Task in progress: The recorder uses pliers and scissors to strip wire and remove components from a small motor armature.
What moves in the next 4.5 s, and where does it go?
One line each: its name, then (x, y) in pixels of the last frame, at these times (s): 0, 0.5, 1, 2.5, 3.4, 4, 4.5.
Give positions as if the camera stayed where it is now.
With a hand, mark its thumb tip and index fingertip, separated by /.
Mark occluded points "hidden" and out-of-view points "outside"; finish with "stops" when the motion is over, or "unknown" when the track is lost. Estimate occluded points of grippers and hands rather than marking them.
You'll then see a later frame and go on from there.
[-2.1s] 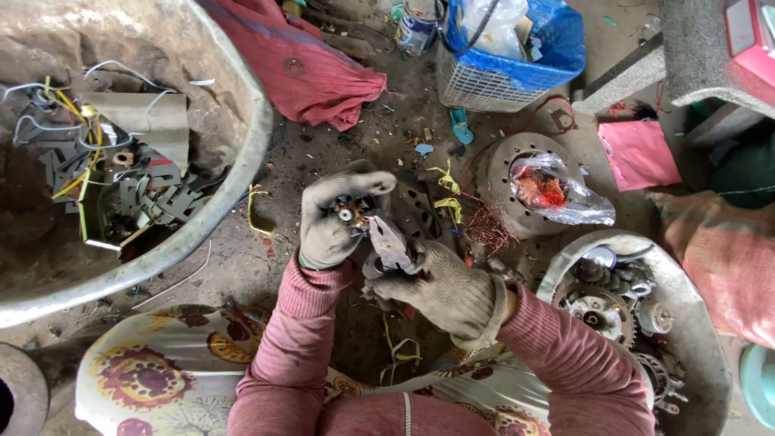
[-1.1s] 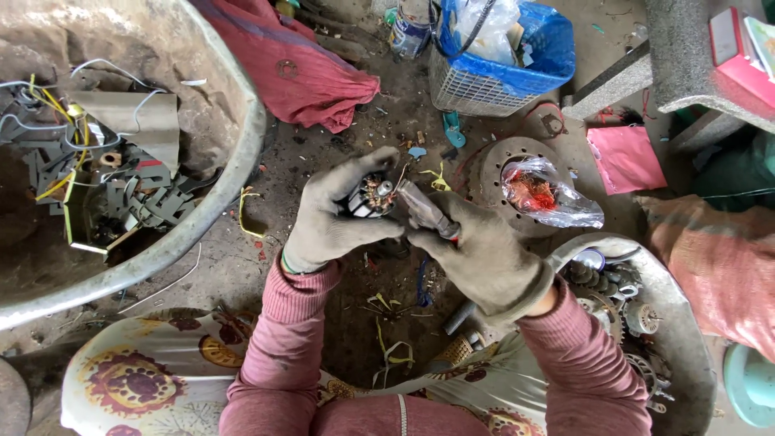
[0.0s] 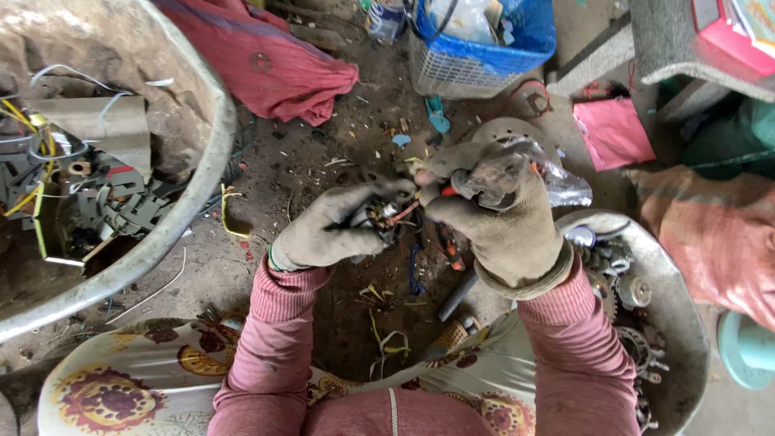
small motor armature: (379, 216) (374, 220) (343, 193) (346, 180) (339, 224) (345, 258) (369, 198)
red-handled pliers: (487, 182) (450, 211) (476, 176) (402, 181) (383, 237) (377, 285) (393, 233)
left hand: (382, 243)/(402, 185) (359, 247)/(402, 206) (375, 230)/(356, 154) (371, 189)/(345, 134) (332, 210)/(358, 197) (320, 248)/(390, 251) (365, 186)/(380, 159)
right hand: (437, 214)/(438, 171) (415, 231)/(423, 200) (434, 200)/(441, 173) (443, 174)/(431, 132) (375, 272)/(380, 260) (382, 328)/(374, 324) (384, 268)/(372, 267)

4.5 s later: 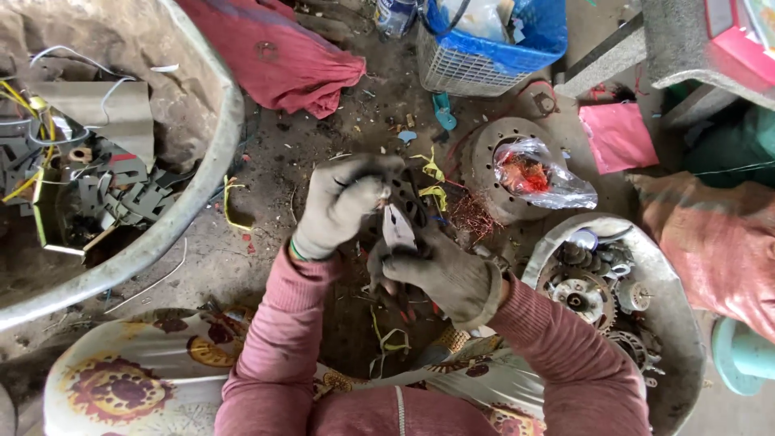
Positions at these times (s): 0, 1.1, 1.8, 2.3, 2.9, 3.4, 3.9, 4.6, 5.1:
small motor armature: (377, 196) (371, 187) (365, 175) (343, 171) (303, 177) (340, 212) (359, 215) (376, 211) (372, 188)
red-handled pliers: (398, 233) (417, 207) (411, 196) (407, 225) (375, 210) hidden hidden hidden hidden
left hand: (374, 184)/(388, 158) (347, 167)/(374, 147) (356, 155)/(361, 141) (332, 163)/(332, 166) (275, 177)/(271, 147) (331, 198)/(337, 178) (351, 192)/(352, 175) (392, 203)/(391, 143) (397, 178)/(386, 154)
right hand: (390, 267)/(377, 266) (409, 224)/(419, 194) (421, 203)/(423, 193) (387, 260)/(386, 246) (391, 223)/(388, 195) (368, 228)/(369, 201) (389, 246)/(381, 232) (390, 203)/(385, 196) (380, 202)/(381, 196)

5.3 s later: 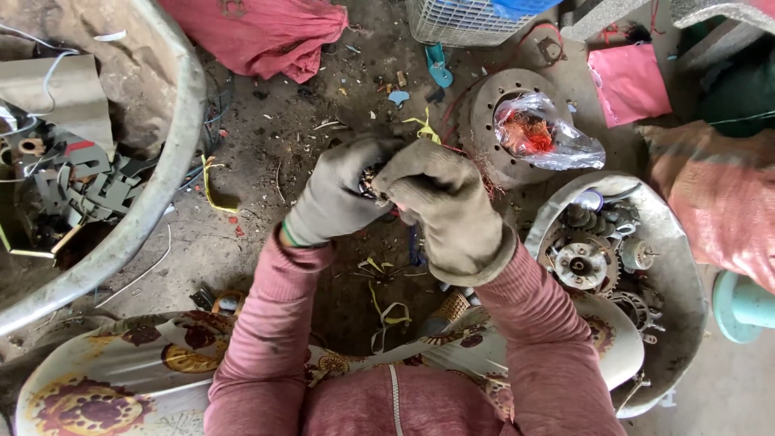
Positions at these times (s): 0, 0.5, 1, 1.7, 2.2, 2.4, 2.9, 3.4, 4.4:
small motor armature: (371, 183) (324, 160) (277, 137) (307, 152) (301, 163) (274, 157) (233, 152) (196, 148) (149, 153)
large black-handled scissors: hidden hidden (391, 163) (391, 163) (389, 172) (392, 162) (407, 154) (366, 223) (324, 247)
left hand: (404, 180)/(395, 144) (393, 191)/(387, 148) (274, 118)/(278, 94) (265, 127)/(319, 106) (326, 170)/(298, 103) (329, 180)/(267, 109) (279, 173)/(235, 90) (258, 148)/(190, 82) (203, 113)/(105, 79)
right hand: (391, 186)/(390, 184) (388, 188)/(387, 186) (441, 164)/(448, 161) (392, 206)/(398, 173) (396, 209)/(403, 169) (404, 199)/(402, 169) (406, 150)/(400, 133) (407, 248)/(357, 205) (352, 263)/(322, 253)

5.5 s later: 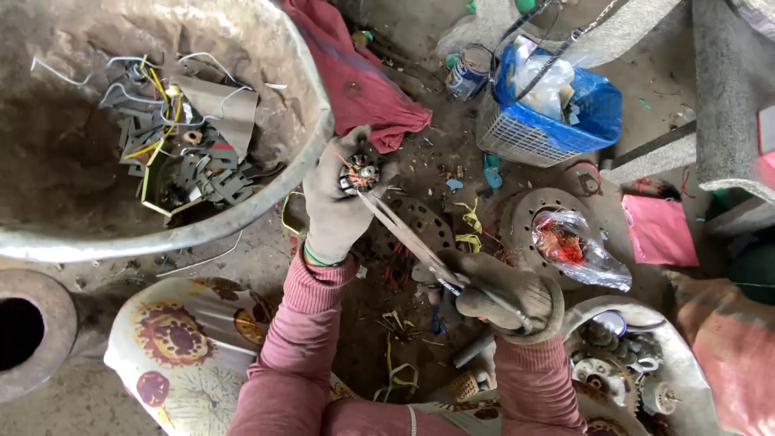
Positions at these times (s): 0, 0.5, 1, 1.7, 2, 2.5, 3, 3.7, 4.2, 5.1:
small motor armature: (360, 174) (346, 183) (341, 179) (352, 181) (368, 188) (357, 172) (334, 182) (325, 171) (334, 182) (343, 171)
large black-handled scissors: (443, 271) (437, 269) (427, 273) (457, 275) (451, 280) (420, 287) (412, 293) (422, 274) (409, 288) (400, 288)
left hand: (395, 170)/(367, 134) (381, 186)/(364, 152) (361, 172)/(351, 142) (392, 198)/(373, 161) (406, 206)/(396, 167) (381, 164)/(357, 128) (375, 178)/(353, 146) (370, 168)/(346, 138) (387, 189)/(363, 148) (376, 160)/(355, 133)
right hand: (468, 306)/(427, 269) (474, 303)/(444, 256) (462, 288)/(413, 304) (494, 309)/(444, 282) (479, 310)/(438, 300) (466, 299)/(401, 318) (432, 311)/(390, 301) (437, 299)/(397, 285) (440, 306)/(389, 277) (389, 314)/(379, 284)

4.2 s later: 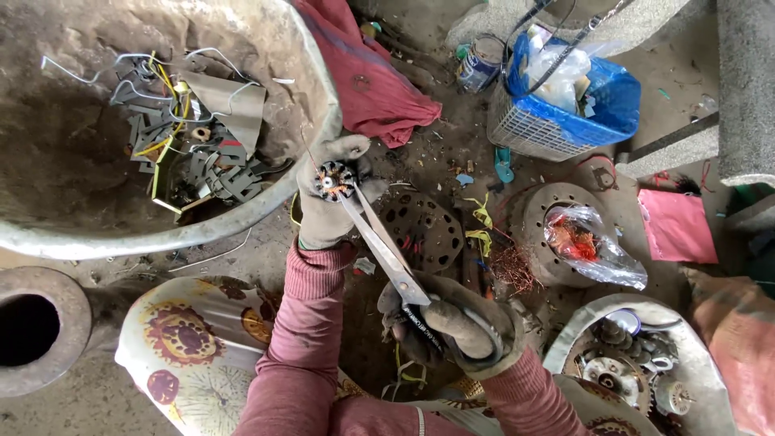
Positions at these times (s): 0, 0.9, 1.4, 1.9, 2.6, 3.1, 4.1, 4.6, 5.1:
small motor armature: (333, 182) (341, 171) (385, 182) (337, 172) (353, 179) (384, 181) (414, 187) (425, 199) (447, 220)
large black-handled scissors: (409, 288) (402, 288) (407, 264) (408, 281) (417, 271) (406, 286) (439, 235) (449, 250) (449, 250)
left hand: (386, 188)/(361, 147) (374, 158)/(352, 132) (394, 167)/(371, 138) (379, 172)/(357, 139) (402, 178)/(369, 145) (425, 195)/(409, 161) (435, 215)/(420, 159) (446, 213)/(426, 156) (437, 225)/(452, 178)
right hand: (440, 306)/(390, 277) (389, 314)/(380, 284) (373, 294)/(373, 285) (433, 308)/(385, 287) (416, 298)/(396, 273) (395, 312)/(387, 302) (445, 260)/(450, 246) (464, 218)/(489, 184) (437, 233)/(469, 189)

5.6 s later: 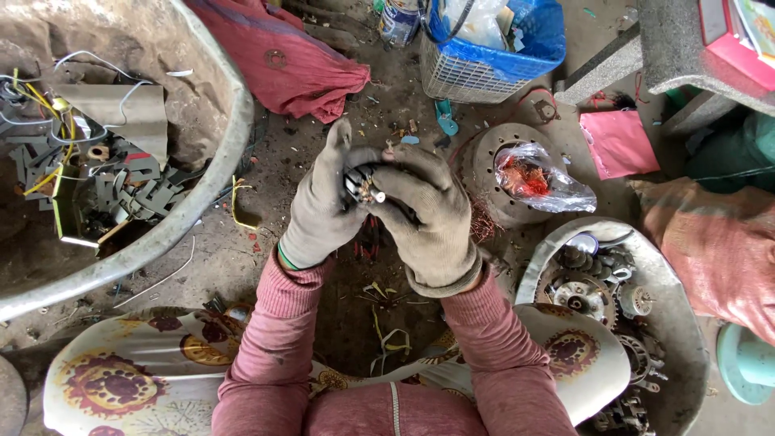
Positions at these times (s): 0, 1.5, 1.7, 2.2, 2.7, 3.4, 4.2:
small motor armature: (363, 187) (358, 167) (273, 168) (311, 160) (370, 163) (385, 191) (385, 204)
bunch of copper wire strands: (367, 191) (369, 195) (368, 185) (481, 164) (485, 217) hidden hidden
left hand: (376, 189)/(335, 136) (353, 180)/(362, 125) (228, 131)/(262, 108) (280, 143)/(312, 147) (345, 147)/(367, 155) (399, 218)/(380, 152) (399, 220)/(386, 167)
right hand: (365, 206)/(380, 179) (382, 201)/(392, 191) (410, 212)/(421, 199) (497, 157)/(497, 147) (500, 209)/(502, 209) (547, 150)/(555, 138) (408, 242)/(412, 231)

